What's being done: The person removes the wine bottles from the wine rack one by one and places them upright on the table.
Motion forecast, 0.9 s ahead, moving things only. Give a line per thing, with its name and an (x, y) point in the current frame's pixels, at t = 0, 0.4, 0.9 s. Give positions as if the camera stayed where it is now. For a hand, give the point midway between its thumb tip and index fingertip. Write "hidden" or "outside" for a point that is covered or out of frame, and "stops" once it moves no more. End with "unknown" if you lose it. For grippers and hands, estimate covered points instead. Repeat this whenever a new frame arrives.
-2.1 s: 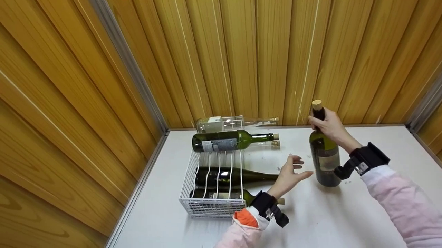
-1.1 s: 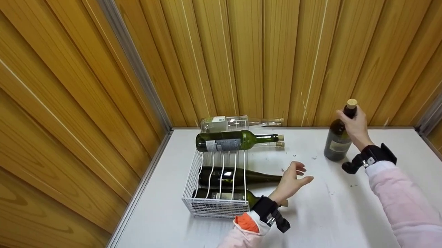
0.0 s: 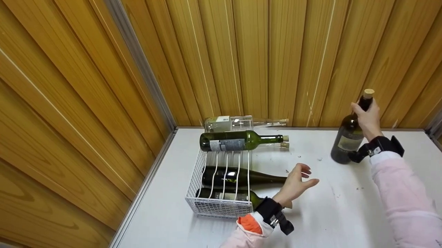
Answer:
right hand: (359, 105) (358, 104) (368, 95)

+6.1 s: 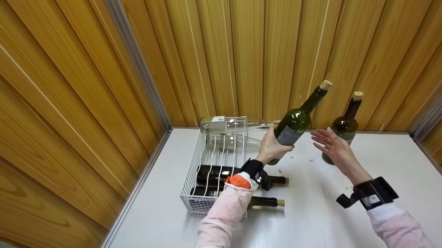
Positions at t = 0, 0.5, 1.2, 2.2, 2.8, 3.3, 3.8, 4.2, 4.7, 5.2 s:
green wine bottle with gray label: (293, 127) (292, 132) (299, 148) (313, 162) (319, 164) (332, 161) (352, 155) (368, 147) (372, 140) (366, 138)
left hand: (291, 140) (296, 145) (308, 157) (320, 175) (325, 176) (322, 171) (314, 172) (311, 176) (309, 180) (311, 181)
right hand: (325, 133) (325, 129) (325, 115) (309, 117) (315, 123) (329, 122) (357, 119) (380, 111) (388, 107) (383, 107)

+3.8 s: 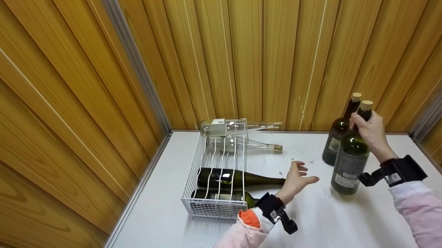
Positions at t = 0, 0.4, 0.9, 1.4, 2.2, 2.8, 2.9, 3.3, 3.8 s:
green wine bottle with gray label: (352, 156) (368, 147) (372, 140) (366, 138) (367, 137) stops
left hand: (315, 173) (312, 177) (310, 181) (312, 183) (311, 182) (308, 170) (306, 166) (288, 144) (250, 126)
right hand: (356, 120) (379, 111) (387, 107) (381, 107) (387, 101) (331, 116) (319, 124) (297, 152) (297, 170)

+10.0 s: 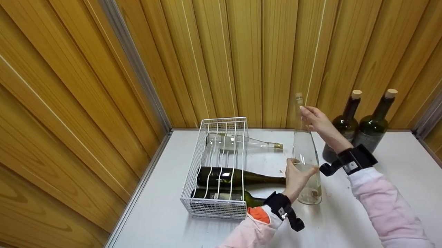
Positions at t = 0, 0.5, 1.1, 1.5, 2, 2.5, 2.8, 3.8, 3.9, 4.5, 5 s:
clear glass wine bottle with cork: (305, 156) (309, 156) (319, 158) (343, 158) (370, 154) (381, 153) stops
left hand: (312, 167) (316, 168) (318, 168) (314, 167) (312, 167) (313, 169) (312, 170) (313, 171) (313, 171) (313, 167) (310, 146)
right hand: (307, 111) (304, 117) (317, 121) (346, 121) (384, 121) (396, 122) (398, 121) (396, 118) (396, 118) (411, 112) (373, 103)

